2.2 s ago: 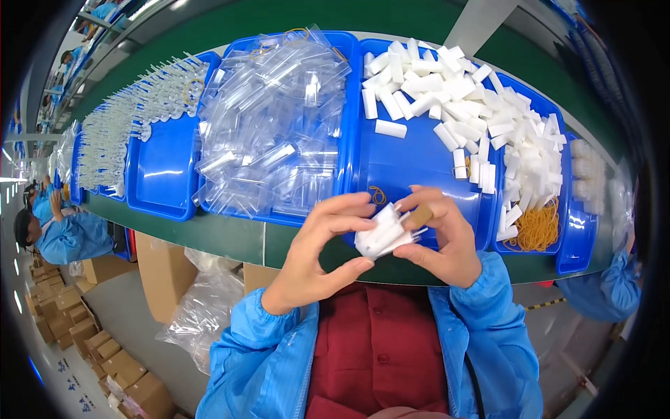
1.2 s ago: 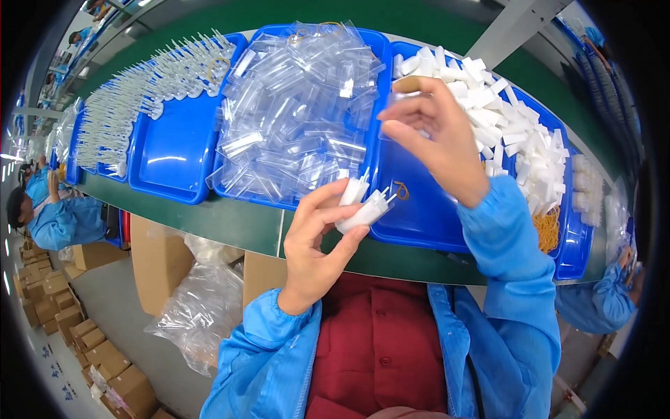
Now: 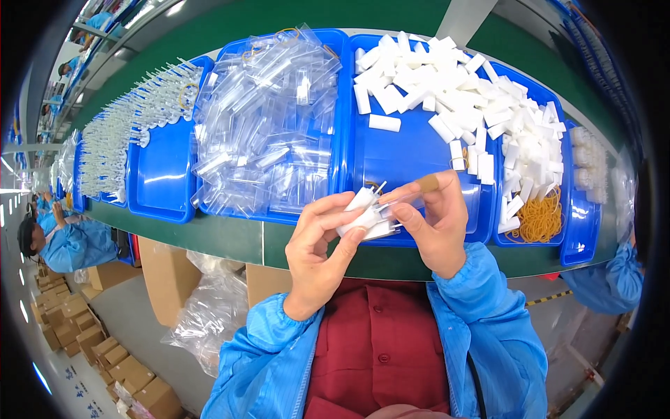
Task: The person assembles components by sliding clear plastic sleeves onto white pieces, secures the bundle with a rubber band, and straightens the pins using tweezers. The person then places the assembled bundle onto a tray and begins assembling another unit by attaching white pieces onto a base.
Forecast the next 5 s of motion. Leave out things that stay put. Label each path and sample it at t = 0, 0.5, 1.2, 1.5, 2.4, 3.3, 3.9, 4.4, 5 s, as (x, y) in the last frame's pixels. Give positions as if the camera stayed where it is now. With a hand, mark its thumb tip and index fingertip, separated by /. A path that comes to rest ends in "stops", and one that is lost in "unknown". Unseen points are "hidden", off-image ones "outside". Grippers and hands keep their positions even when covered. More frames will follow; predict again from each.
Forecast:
bundle of white pieces on a pinned base: (366, 215) (364, 218) (376, 222) (372, 228) (326, 218) (360, 216) (364, 211) stops
clear plastic sleeve: (399, 199) (396, 210) (382, 233) hidden hidden hidden hidden hidden hidden
clear plastic sleeve: hidden hidden hidden hidden (290, 139) (391, 185) (390, 197) (390, 197) (401, 201)
left hand: (359, 229)/(358, 210) (364, 227)/(364, 214) (362, 249)/(358, 230) (367, 261)/(360, 225) (329, 239)/(309, 211) (362, 240)/(351, 214) (367, 235)/(360, 213) (362, 232)/(354, 210) (363, 230)/(358, 210)
right hand: (394, 208)/(414, 187) (389, 216)/(410, 193) (385, 234)/(394, 209) (386, 250)/(395, 221) (304, 141)/(289, 123) (389, 191)/(396, 159) (390, 198)/(402, 175) (399, 195)/(404, 167) (415, 182)/(416, 182)

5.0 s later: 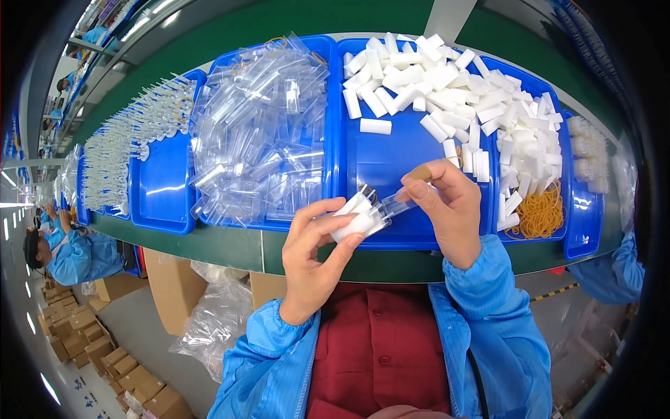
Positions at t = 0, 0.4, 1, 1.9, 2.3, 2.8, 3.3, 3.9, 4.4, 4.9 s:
bundle of white pieces on a pinned base: (358, 217) (358, 214) (362, 221) (374, 221) (373, 218) (374, 226) (317, 218) (312, 216) (350, 215) (360, 215)
clear plastic sleeve: (394, 204) (378, 212) (380, 224) (378, 233) hidden hidden hidden hidden hidden hidden
clear plastic sleeve: hidden hidden hidden hidden hidden hidden (299, 160) (322, 164) (387, 182) (389, 196)
left hand: (358, 235)/(352, 215) (360, 232)/(354, 215) (367, 240)/(364, 227) (354, 249)/(347, 224) (363, 251)/(349, 219) (370, 250)/(366, 223) (320, 241)/(311, 223) (314, 239)/(306, 221) (344, 236)/(337, 217) (351, 234)/(347, 214)
right hand: (406, 184)/(408, 184) (390, 206)/(398, 196) (386, 224)/(398, 211) (401, 215)/(418, 192) (376, 245)/(396, 212) (385, 242)/(392, 223) (324, 165)/(315, 153) (341, 170)/(330, 157) (390, 182)/(390, 152) (390, 206)/(402, 175)

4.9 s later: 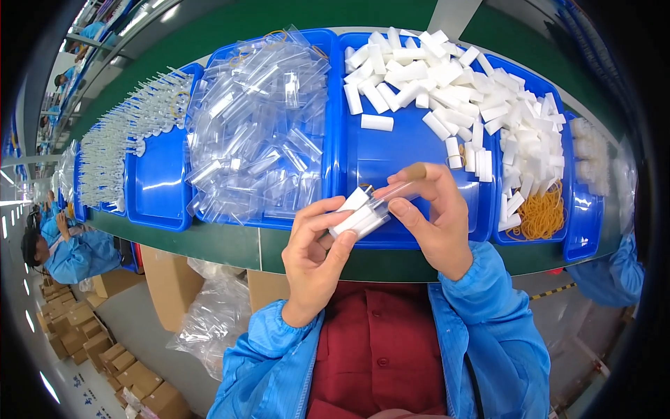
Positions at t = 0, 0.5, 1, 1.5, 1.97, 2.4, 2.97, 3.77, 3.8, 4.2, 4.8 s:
bundle of white pieces on a pinned base: (360, 214) (362, 213) (362, 216) (360, 213) (371, 212) (375, 222) (332, 219) (341, 218) (342, 218) (355, 222) (362, 222)
clear plastic sleeve: (390, 195) (391, 203) (389, 205) (387, 212) (377, 224) hidden hidden hidden hidden hidden hidden
clear plastic sleeve: hidden hidden hidden hidden hidden hidden hidden (368, 200) (370, 200) (382, 218) (388, 214)
left hand: (351, 233)/(347, 212) (355, 228)/(352, 210) (359, 231)/(358, 213) (362, 231)/(360, 212) (348, 237)/(343, 209) (357, 252)/(350, 226) (338, 244)/(327, 220) (341, 241)/(334, 218) (341, 242)/(335, 218) (348, 235)/(345, 219) (361, 238)/(357, 218)
right hand: (391, 205)/(404, 174) (396, 210)/(403, 181) (387, 216)/(396, 190) (388, 221)/(397, 193) (406, 211)/(406, 191) (386, 241)/(387, 217) (334, 165)/(332, 136) (367, 206)/(379, 168) (369, 207)/(382, 169) (377, 225)/(385, 202) (387, 224)/(398, 194)

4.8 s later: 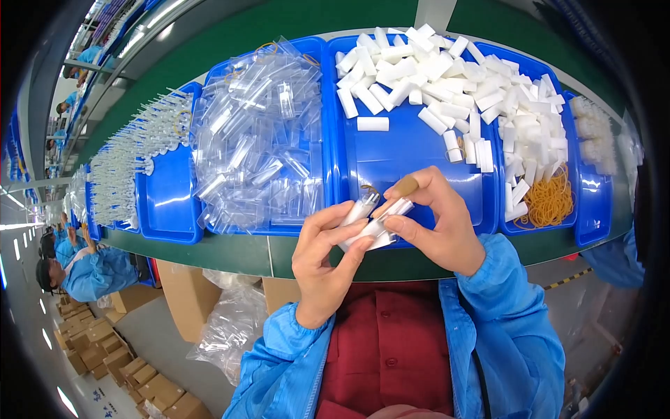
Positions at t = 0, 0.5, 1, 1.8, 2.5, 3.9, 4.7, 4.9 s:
bundle of white pieces on a pinned base: (365, 223) (375, 223) (355, 224) (336, 252) (326, 234) (360, 245) (308, 210) (433, 288)
clear plastic sleeve: (389, 214) (384, 232) hidden hidden hidden hidden hidden hidden
yellow rubber band: (368, 189) (368, 189) (368, 189) (368, 189) (363, 186) (353, 227) (379, 181) (436, 236)
left hand: (366, 239)/(360, 220) (367, 257)/(360, 229) (382, 235)/(371, 199) (382, 255)/(365, 240) (366, 220)/(348, 211) (400, 253)/(382, 240) (334, 203)/(324, 181) (442, 290)/(448, 268)
right hand: (389, 223)/(399, 193) (389, 236)/(395, 207) (378, 260)/(365, 212) (462, 175)/(461, 158) (377, 189)/(374, 179) (411, 280)/(365, 199) (534, 145)/(507, 124) (433, 148)/(441, 100)

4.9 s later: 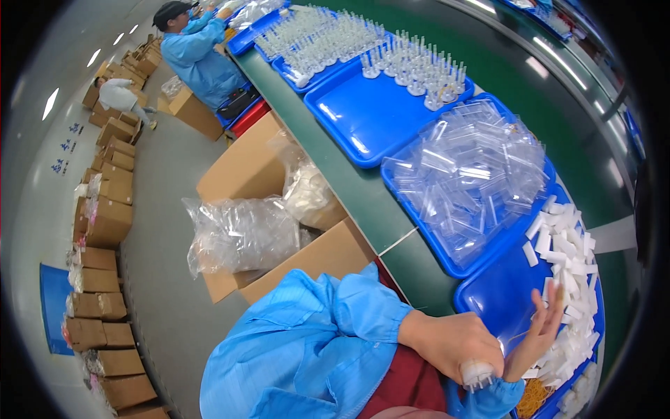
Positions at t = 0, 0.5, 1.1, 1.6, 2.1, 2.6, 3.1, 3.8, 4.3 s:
bundle of white pieces on a pinned base: (477, 373) (485, 328) (493, 315) (486, 305) (491, 315) (499, 321) (499, 310) (486, 327) (504, 314)
yellow rubber band: (502, 347) (474, 326) (479, 315) (473, 304) (480, 314) (498, 313) (498, 310) (483, 327) (494, 324)
left hand: (477, 379)/(502, 369) (481, 347)/(511, 323) (500, 329)/(526, 277) (491, 332)/(507, 308) (490, 337)/(520, 293) (489, 332)/(509, 286) (481, 330)/(504, 278) (466, 346)/(495, 298) (484, 322)/(493, 311)
right hand: (546, 304)/(563, 284) (452, 368)/(500, 327) (542, 353)/(518, 297) (461, 349)/(485, 331) (496, 348)/(517, 323) (482, 338)/(516, 320) (514, 337)/(519, 296) (476, 349)/(508, 310) (485, 331)/(513, 306)

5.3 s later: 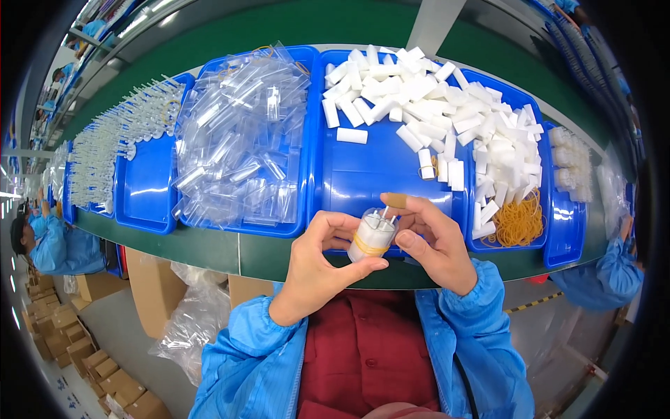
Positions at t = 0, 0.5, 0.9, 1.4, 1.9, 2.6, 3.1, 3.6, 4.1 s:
bundle of white pieces on a pinned base: (372, 237) (399, 241) (375, 239) (367, 243) (353, 232) (339, 233) (341, 230) (354, 237) (369, 256)
yellow rubber band: (368, 246) (401, 240) (370, 245) (364, 248) (346, 236) (338, 241) (339, 236) (352, 246) (360, 264)
black and silver tweezers: (414, 264) (414, 264) (414, 264) (399, 262) (407, 286) (404, 241) (388, 243) (427, 249) (440, 227)
left hand: (384, 266)/(360, 221) (398, 275)/(394, 222) (378, 258)/(379, 206) (372, 261)/(375, 214) (359, 249)/(356, 202) (365, 242)/(352, 199) (364, 230)/(354, 196) (379, 245)/(372, 206) (391, 271)/(390, 233)
right hand: (396, 235)/(390, 197) (421, 226)/(407, 202) (425, 269)/(434, 259) (422, 282)/(419, 264) (417, 286)/(408, 275) (411, 272)/(397, 262) (398, 270)/(394, 234) (407, 251)/(412, 228) (446, 224)/(433, 216)

